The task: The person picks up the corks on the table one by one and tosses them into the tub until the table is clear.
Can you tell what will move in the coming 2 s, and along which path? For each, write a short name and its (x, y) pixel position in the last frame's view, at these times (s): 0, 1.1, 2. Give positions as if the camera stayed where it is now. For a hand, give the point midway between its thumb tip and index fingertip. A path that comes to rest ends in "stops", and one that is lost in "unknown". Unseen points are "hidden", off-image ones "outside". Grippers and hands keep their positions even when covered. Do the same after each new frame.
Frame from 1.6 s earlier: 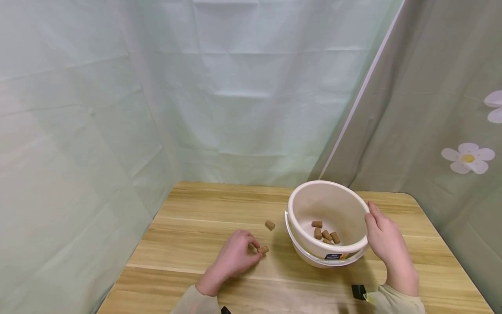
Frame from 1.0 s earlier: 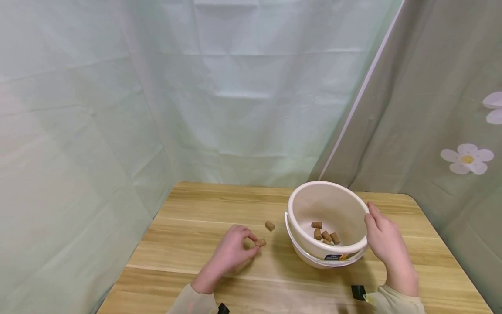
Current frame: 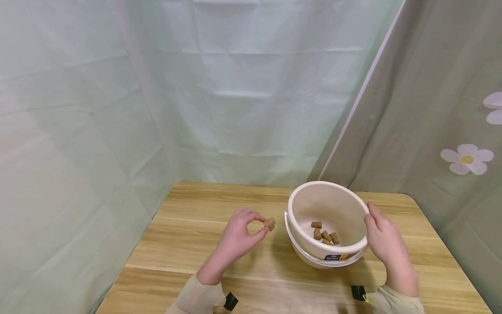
brown cork: (269, 222) (295, 203) (306, 202)
left hand: (259, 227) (284, 208) (294, 206)

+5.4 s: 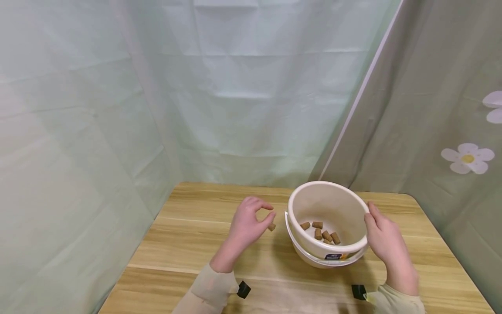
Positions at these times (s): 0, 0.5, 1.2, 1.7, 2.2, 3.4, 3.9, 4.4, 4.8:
left hand: (266, 212) (259, 219) (258, 227) (261, 229) (260, 227) (261, 229) (263, 227) (260, 230) (260, 231)

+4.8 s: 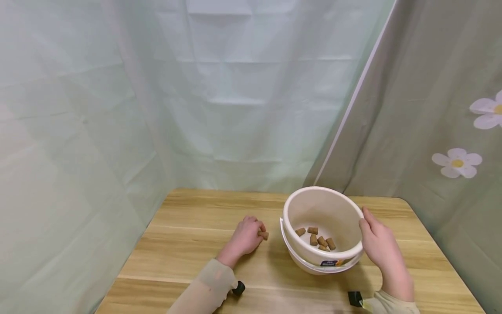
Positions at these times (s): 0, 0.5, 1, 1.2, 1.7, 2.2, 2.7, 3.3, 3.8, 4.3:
brown cork: (264, 235) (264, 234) (261, 229) (261, 228) (261, 218) (266, 207) (276, 202) (299, 210) (304, 213) (307, 214)
left hand: (255, 237) (255, 238) (254, 232) (253, 231) (254, 221) (259, 209) (269, 204) (291, 214) (296, 216) (298, 217)

